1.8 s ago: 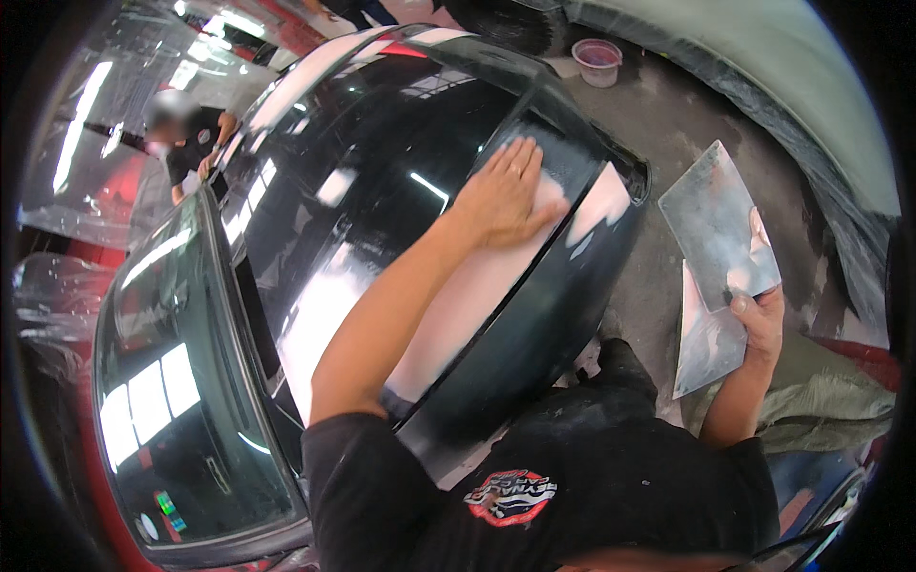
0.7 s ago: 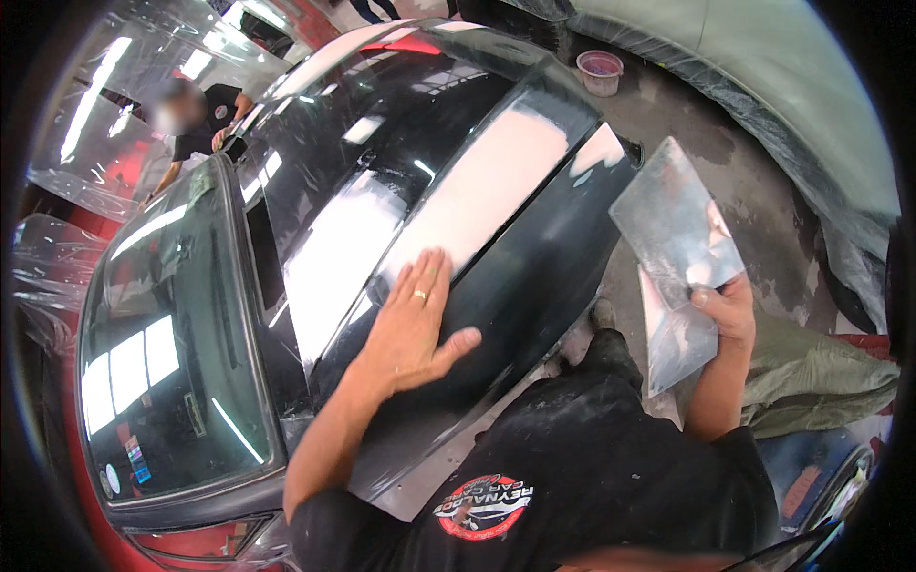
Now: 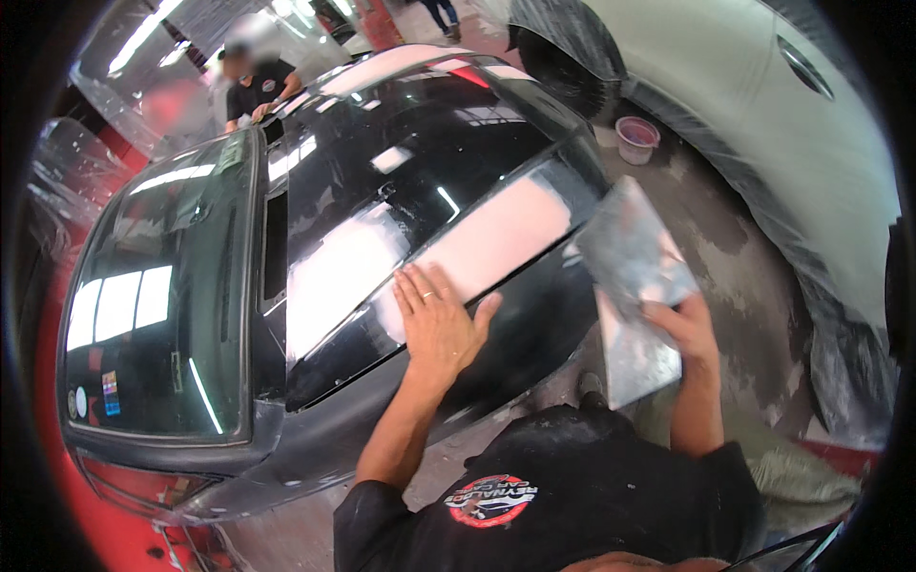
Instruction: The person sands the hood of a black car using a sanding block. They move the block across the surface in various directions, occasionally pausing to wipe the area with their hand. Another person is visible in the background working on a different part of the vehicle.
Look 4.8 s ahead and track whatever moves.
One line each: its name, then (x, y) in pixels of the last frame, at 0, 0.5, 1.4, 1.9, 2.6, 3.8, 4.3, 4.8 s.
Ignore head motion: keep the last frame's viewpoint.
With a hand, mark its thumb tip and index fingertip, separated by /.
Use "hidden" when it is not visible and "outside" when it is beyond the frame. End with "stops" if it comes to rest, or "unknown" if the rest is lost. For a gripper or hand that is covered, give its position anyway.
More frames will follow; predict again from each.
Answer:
wide metal filler spreader: (634, 249) (753, 232) (440, 315) (425, 318) (549, 279) (653, 201) (656, 245) (672, 248)
metal filler spreader: (637, 347) (731, 326) (550, 237) (525, 291) (631, 247) (658, 286) (675, 258) (719, 288)
left hand: (491, 294)/(430, 261) (654, 189)/(640, 168) (412, 335)/(417, 310) (401, 351)/(384, 334) (536, 277)/(516, 261) (641, 206)/(639, 182) (654, 260)/(660, 239) (664, 229)/(687, 227)
right hand: (643, 314)/(649, 256) (749, 284)/(760, 240) (556, 251)/(532, 221) (561, 332)/(498, 323) (651, 254)/(631, 225) (665, 329)/(665, 283) (672, 282)/(689, 236) (706, 321)/(729, 283)

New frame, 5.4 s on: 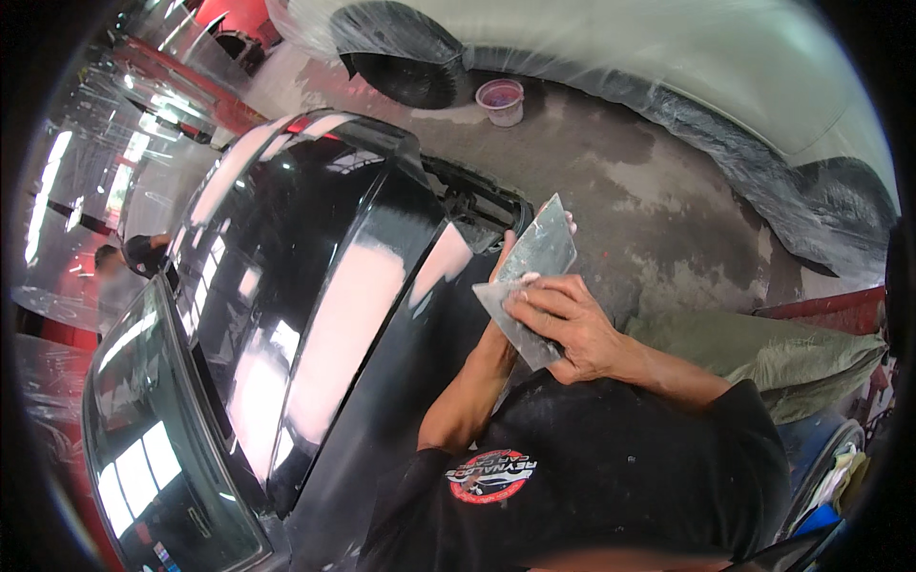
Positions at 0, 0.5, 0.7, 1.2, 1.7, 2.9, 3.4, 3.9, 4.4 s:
wide metal filler spreader: (540, 250) (503, 259) (548, 281) (575, 244) (498, 235) (599, 280) (611, 269) (606, 266) (519, 227)
metal filler spreader: (524, 319) (511, 320) (563, 252) (580, 274) (516, 270) (620, 277) (702, 267) (668, 277) (693, 275)
left hand: (502, 236)/(553, 219) (458, 255)/(516, 227) (545, 270)/(553, 236) (546, 234)/(558, 217) (479, 254)/(512, 219) (596, 253)/(604, 250) (603, 259)/(616, 211) (606, 243)/(606, 225) (508, 228)/(482, 204)
right hand: (541, 348)/(510, 306) (521, 330)/(507, 287) (563, 266)/(569, 235) (584, 287)/(575, 252) (517, 296)/(519, 248) (621, 248)/(620, 219) (707, 250)/(710, 239) (672, 274)/(672, 256) (691, 279)/(696, 261)

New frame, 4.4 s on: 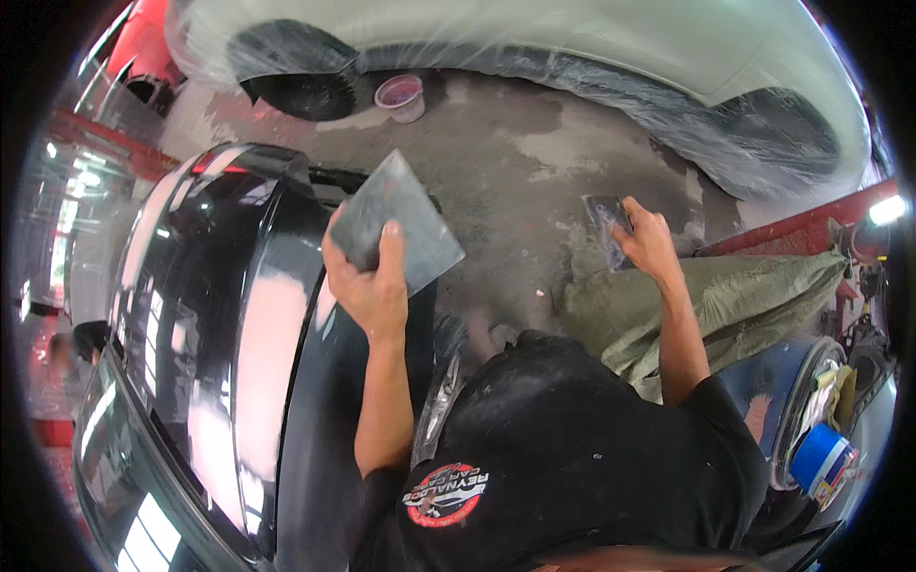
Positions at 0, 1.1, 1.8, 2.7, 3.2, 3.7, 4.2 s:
wide metal filler spreader: (398, 226) (474, 225) (453, 241) (439, 274) (435, 252) (467, 251) (397, 251)
metal filler spreader: (610, 232) (502, 234) (487, 259) (453, 245) (472, 267) (483, 220) (499, 227)
left hand: (385, 230)/(357, 212) (475, 234)/(468, 202) (430, 235)/(456, 232) (444, 287)/(464, 281) (431, 256)/(455, 255) (447, 248)/(476, 257) (370, 248)/(375, 237)
right hand: (608, 237)/(611, 217) (515, 213)/(476, 184) (481, 232)/(464, 203) (464, 239)/(435, 214) (465, 260)/(448, 215) (474, 226)/(458, 217) (522, 242)/(501, 213)

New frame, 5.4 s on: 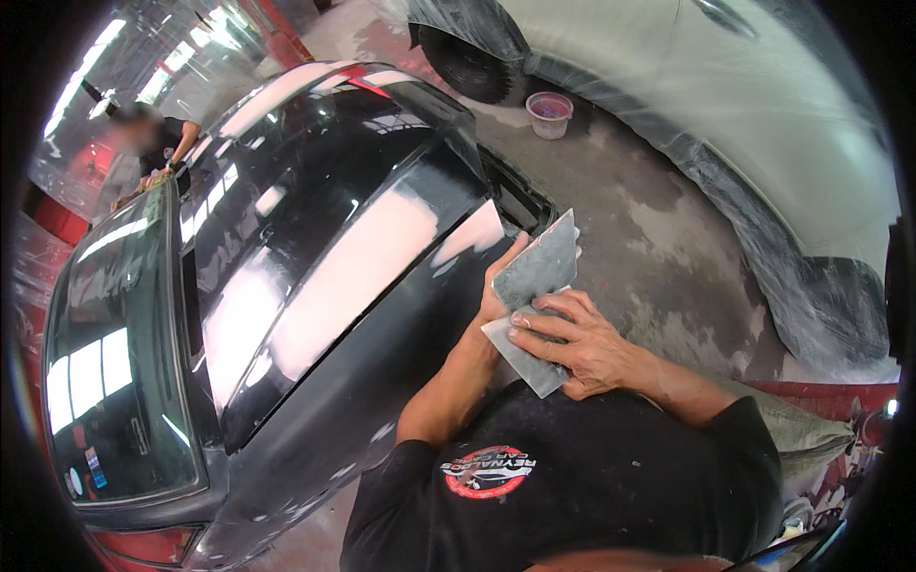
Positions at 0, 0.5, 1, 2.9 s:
wide metal filler spreader: (538, 266) (531, 260) (505, 265) (515, 264)
metal filler spreader: (532, 347) (523, 293) (507, 335) (559, 231)
left hand: (517, 235)/(560, 223) (511, 273)/(537, 242) (473, 260)/(505, 229) (497, 251)/(498, 235)
right hand: (557, 374)/(510, 333) (521, 316)/(519, 265) (522, 353)/(497, 311) (565, 212)/(556, 206)

